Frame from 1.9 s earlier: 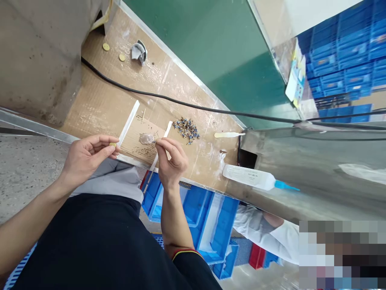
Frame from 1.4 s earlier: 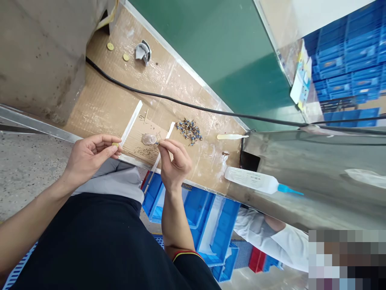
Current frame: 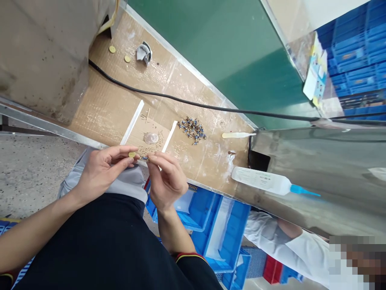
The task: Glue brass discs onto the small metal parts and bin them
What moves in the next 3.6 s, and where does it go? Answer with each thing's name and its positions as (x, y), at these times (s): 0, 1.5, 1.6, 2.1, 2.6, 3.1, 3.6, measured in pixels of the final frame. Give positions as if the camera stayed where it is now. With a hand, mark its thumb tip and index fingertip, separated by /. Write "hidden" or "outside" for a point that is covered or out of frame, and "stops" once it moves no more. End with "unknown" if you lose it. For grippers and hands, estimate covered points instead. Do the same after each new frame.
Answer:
brass disc: (132, 154) (136, 161) (136, 161) (140, 163) (155, 162) (188, 181) hidden
small metal part: (145, 157) (138, 162) (138, 163) (143, 168) (155, 167) (187, 183) (181, 184)
left hand: (140, 158)/(138, 149) (134, 162)/(145, 154) stops
right hand: (151, 161)/(149, 158) (142, 168)/(140, 165) (141, 168)/(141, 165) (148, 164)/(147, 162) (159, 163)/(154, 162) (189, 184)/(187, 180) (183, 180)/(185, 180)

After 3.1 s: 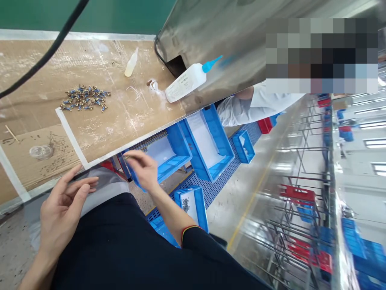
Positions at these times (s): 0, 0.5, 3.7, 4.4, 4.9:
small metal part: (127, 158) (150, 149) hidden hidden hidden
small metal part: hidden hidden (107, 132) (109, 131) (85, 146)
left hand: (90, 184)/(80, 165) (77, 187)/(67, 169) unknown
right hand: (128, 157)/(125, 154) (147, 145)/(150, 143) (112, 132)/(107, 131) (111, 130)/(108, 133) (82, 144)/(84, 140)

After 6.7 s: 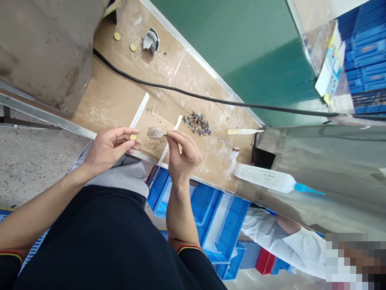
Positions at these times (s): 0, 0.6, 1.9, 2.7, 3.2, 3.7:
brass disc: (133, 137) (142, 148) (142, 157) (147, 161) (158, 164) (193, 179)
small metal part: (165, 135) (155, 149) (145, 160) (150, 166) (159, 168) (192, 181)
left hand: (139, 141)/(140, 133) (145, 152)/(151, 141) (142, 159)/(154, 152) (144, 164)/(156, 146) (160, 166)/(162, 149) (177, 186)/(175, 160)
right hand: (169, 136)/(164, 135) (160, 152)/(158, 148) (154, 163)/(144, 160) (156, 162)/(155, 159) (165, 164)/(162, 163) (195, 180)/(191, 176)

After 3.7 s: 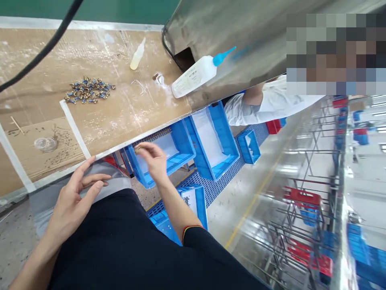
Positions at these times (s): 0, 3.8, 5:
brass disc: hidden outside (12, 231)
left hand: (103, 181)/(94, 156) outside (10, 231)/(23, 222)
right hand: (137, 149)/(135, 147) (46, 150)/(45, 154) (45, 155)/(38, 159)

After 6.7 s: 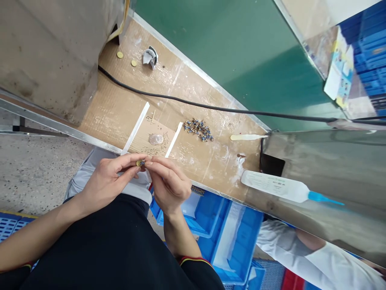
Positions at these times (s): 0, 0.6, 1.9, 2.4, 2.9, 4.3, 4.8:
brass disc: (139, 163) (139, 166) (176, 188) hidden hidden hidden hidden
small metal part: (143, 163) (142, 166) (174, 191) (193, 190) hidden hidden hidden
small metal part: hidden hidden hidden hidden hidden (206, 142) (194, 146)
left hand: (141, 167)/(148, 157) (139, 171)/(147, 155) (177, 193)/(171, 168) (161, 183)/(156, 158) (151, 176)/(147, 154) unknown
right hand: (150, 167)/(144, 165) (146, 174)/(142, 172) (175, 187)/(175, 184) (194, 185)/(196, 186) (219, 196)/(209, 194) (209, 144)/(211, 145) (197, 145)/(198, 141)

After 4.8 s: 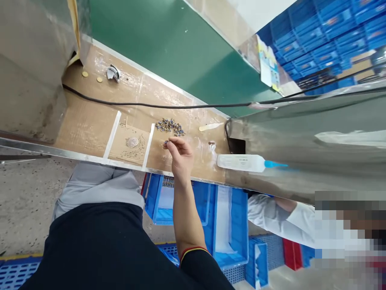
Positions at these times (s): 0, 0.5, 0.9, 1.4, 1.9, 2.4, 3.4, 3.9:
small metal part: (166, 144) (138, 143) stops
right hand: (168, 142)/(169, 139) (144, 146)/(138, 144) stops

